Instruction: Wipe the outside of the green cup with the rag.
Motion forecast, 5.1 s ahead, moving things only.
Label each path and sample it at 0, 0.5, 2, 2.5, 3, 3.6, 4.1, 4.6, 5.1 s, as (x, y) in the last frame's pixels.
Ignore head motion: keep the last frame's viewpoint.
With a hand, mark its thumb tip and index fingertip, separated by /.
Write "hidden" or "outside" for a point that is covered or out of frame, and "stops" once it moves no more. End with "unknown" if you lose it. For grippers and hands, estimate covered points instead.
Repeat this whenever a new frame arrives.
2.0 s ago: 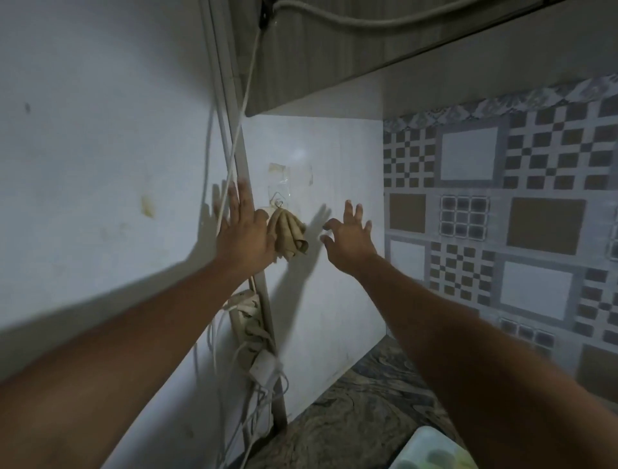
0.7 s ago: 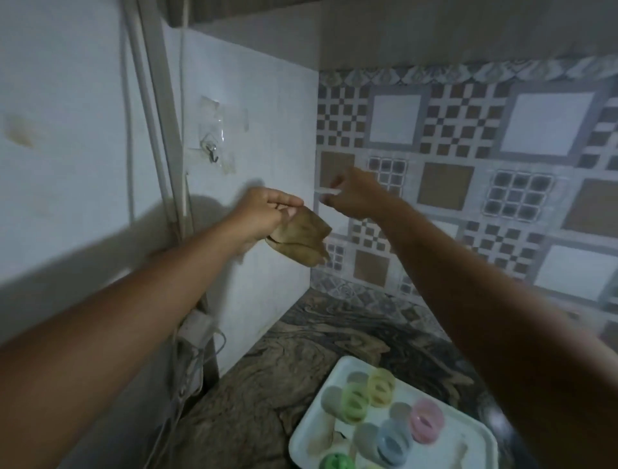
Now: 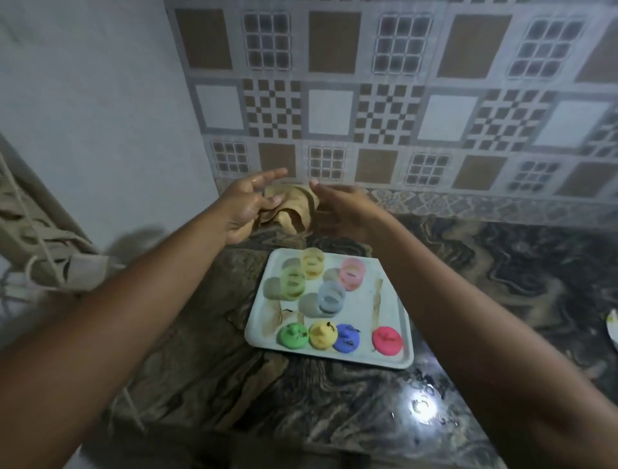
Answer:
tan rag: (294, 208) (306, 207) (336, 266) (326, 227) (340, 211) (348, 210) (350, 206) stops
green cup: (292, 283) (292, 283) (294, 281) (307, 233) (317, 220) (323, 217) (328, 215) stops
left hand: (279, 203)/(287, 176) (300, 206)/(304, 182) (281, 290)/(285, 289) (298, 222)/(301, 219) (305, 210)/(310, 204) (318, 197)/(316, 199) (325, 194)/(328, 191) (329, 193)/(331, 194) (337, 188)/(338, 185)
right hand: (309, 186)/(307, 198) (319, 195)/(314, 199) (344, 250)/(335, 262) (326, 231)/(314, 233) (304, 248)/(322, 230) (314, 243)/(332, 226) (315, 239)/(342, 206) (319, 238)/(349, 203) (321, 237)/(345, 202)

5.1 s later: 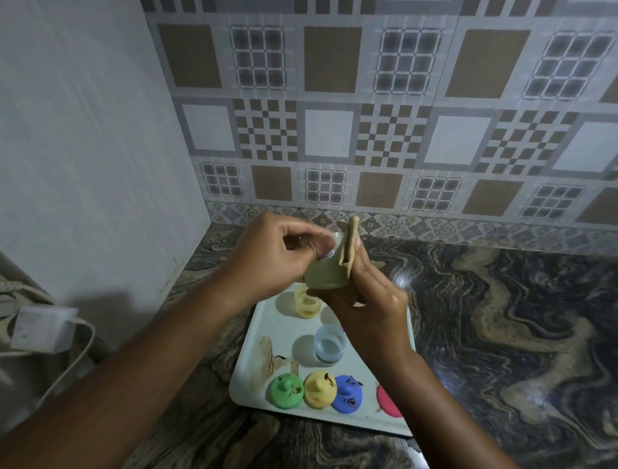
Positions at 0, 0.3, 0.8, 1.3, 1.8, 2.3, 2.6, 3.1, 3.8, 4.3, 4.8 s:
tan rag: (350, 248) (348, 248) (356, 249) (363, 248) (361, 247) (369, 245) (372, 245) (376, 247) (346, 241) (360, 238) (345, 237)
green cup: (326, 264) (323, 263) (330, 269) (336, 266) (335, 264) (339, 260) (341, 256) (341, 256) (328, 264) (333, 260) (303, 240)
left hand: (334, 237)/(335, 231) (329, 232)/(334, 230) (340, 249)/(342, 237) (333, 243)/(339, 234) (337, 240)/(340, 231) (337, 232)/(342, 223) (332, 233)/(332, 228) (331, 227)/(333, 223) (336, 227)/(340, 224) (325, 231)/(330, 230) (298, 230)/(298, 226)
right hand: (315, 289)/(344, 246) (312, 286)/(351, 239) (318, 291)/(360, 243) (319, 290)/(363, 243) (321, 288)/(364, 239) (327, 280)/(368, 241) (326, 282)/(356, 257) (327, 282)/(355, 255) (313, 283)/(347, 234) (367, 257)/(362, 237) (353, 248)/(350, 229)

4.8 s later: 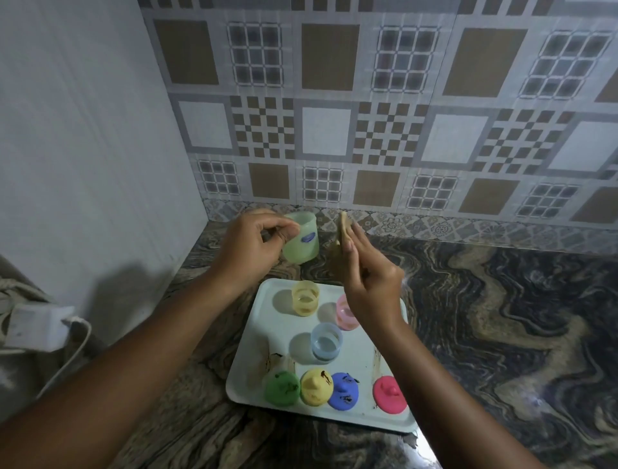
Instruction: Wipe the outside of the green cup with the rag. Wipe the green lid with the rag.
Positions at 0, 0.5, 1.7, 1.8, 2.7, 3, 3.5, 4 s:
tan rag: (342, 235) (309, 235) (303, 286) (301, 305) (305, 357) (319, 322) (327, 298) (330, 298)
green cup: (300, 238) (284, 244) (287, 263) stops
green lid: (282, 388) (282, 388) (282, 388) (282, 388) (293, 367) (303, 333) (308, 309) (311, 310)
left hand: (295, 228)/(295, 224) (284, 248)/(283, 248) (278, 304)/(279, 293) (282, 333)/(282, 321) (289, 355)/(289, 356) (293, 343)/(291, 325) (300, 316)/(320, 308) (297, 307)/(322, 306)
right hand: (349, 245)/(347, 227) (310, 242)/(313, 238) (314, 284)/(307, 277) (310, 307)/(301, 299) (311, 365)/(303, 346) (323, 335)/(320, 312) (331, 318)/(329, 293) (334, 317)/(325, 300)

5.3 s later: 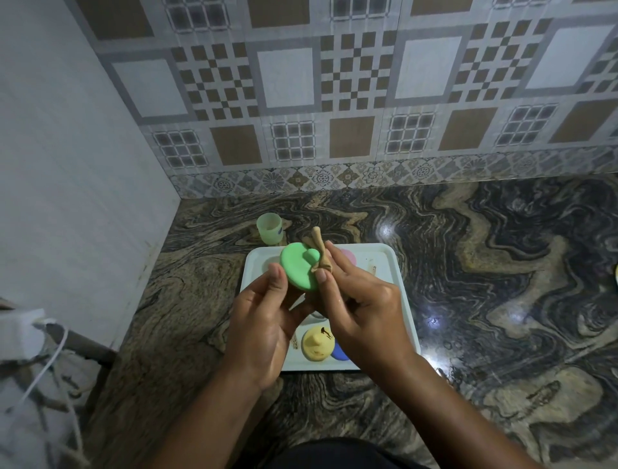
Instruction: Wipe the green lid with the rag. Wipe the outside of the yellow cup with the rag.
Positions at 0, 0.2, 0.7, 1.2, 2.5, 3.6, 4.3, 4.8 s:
tan rag: (321, 250) (317, 250) (317, 252) (315, 253) (321, 254) (282, 195) (293, 197) (291, 200)
green lid: (300, 266) (300, 268) (299, 271) (297, 270) (298, 272) (264, 219) (274, 218) (267, 218)
left hand: (284, 264)/(310, 258) (290, 272)/(315, 268) (274, 264)/(307, 264) (278, 267)/(308, 261) (293, 281)/(292, 257) (263, 215)/(260, 214) (280, 222)/(274, 212) (273, 219)/(261, 202)
right hand: (325, 274)/(318, 251) (324, 272)/(318, 248) (324, 275)/(318, 249) (322, 278)/(319, 251) (327, 263)/(315, 247) (283, 203)/(284, 204) (296, 203)/(294, 203) (296, 207)/(293, 206)

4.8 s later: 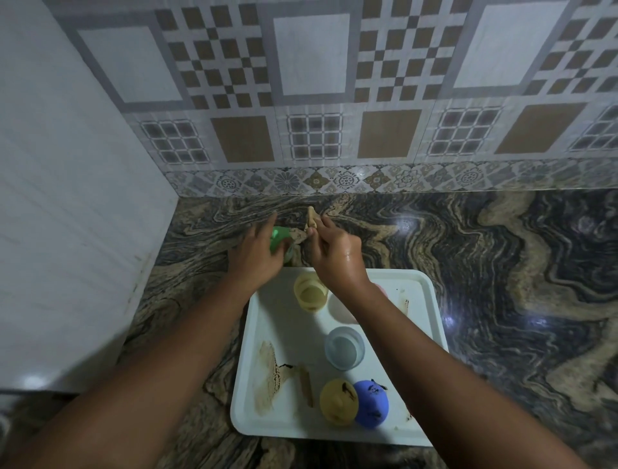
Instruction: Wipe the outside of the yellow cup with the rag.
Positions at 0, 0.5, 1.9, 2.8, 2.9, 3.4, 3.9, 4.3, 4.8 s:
tan rag: (311, 220) (325, 268) (389, 324) (411, 348) (409, 344) (398, 351) (360, 332) (399, 339) (418, 374)
green lid: (280, 237) (276, 249) stops
yellow cup: (311, 291) (311, 291) (339, 342) (360, 384) (354, 372) (349, 377) (323, 414) (346, 360) (357, 387)
left hand: (287, 238)/(272, 214) (305, 299)/(298, 271) (307, 316)/(317, 301) (340, 367)/(355, 330) (322, 354)/(336, 328) (333, 344)/(337, 341) (382, 395)/(335, 384) (294, 331)/(318, 299) (330, 367)/(338, 324)
right hand: (316, 230)/(313, 227) (331, 280)/(323, 266) (332, 382)/(348, 340) (346, 413)/(367, 353) (342, 412)/(366, 360) (333, 421)/(355, 362) (309, 434)/(337, 375) (343, 406)/(358, 348) (342, 428)/(364, 415)

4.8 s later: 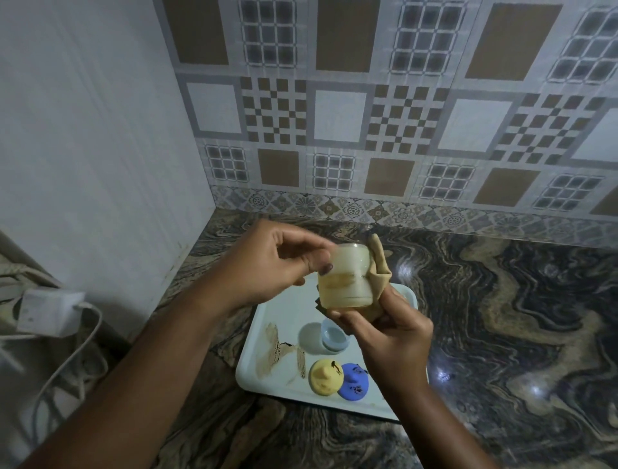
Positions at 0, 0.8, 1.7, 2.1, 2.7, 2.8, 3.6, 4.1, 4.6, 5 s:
tan rag: (380, 274) (378, 272) (380, 262) (373, 270) (381, 278) (376, 282) (386, 281) (361, 274) (370, 292) (358, 283)
yellow cup: (345, 276) (347, 274) (349, 268) (344, 275) (349, 280) (345, 284) (352, 282) (338, 294) (343, 282) (324, 265)
left hand: (332, 256)/(338, 247) (343, 250)/(349, 238) (341, 244)/(348, 239) (343, 249)/(347, 242) (333, 256)/(342, 251) (336, 260)/(341, 257) (338, 252)/(345, 244) (348, 265)/(356, 259) (330, 259)/(336, 251) (320, 256)/(328, 253)
right hand: (333, 309)/(347, 293) (332, 307)/(358, 270) (333, 300)/(361, 260) (328, 304)/(357, 265) (341, 309)/(364, 274) (331, 311)/(362, 273) (341, 312)/(361, 272) (329, 316)/(369, 262) (379, 286)/(356, 291) (374, 275)/(353, 287)

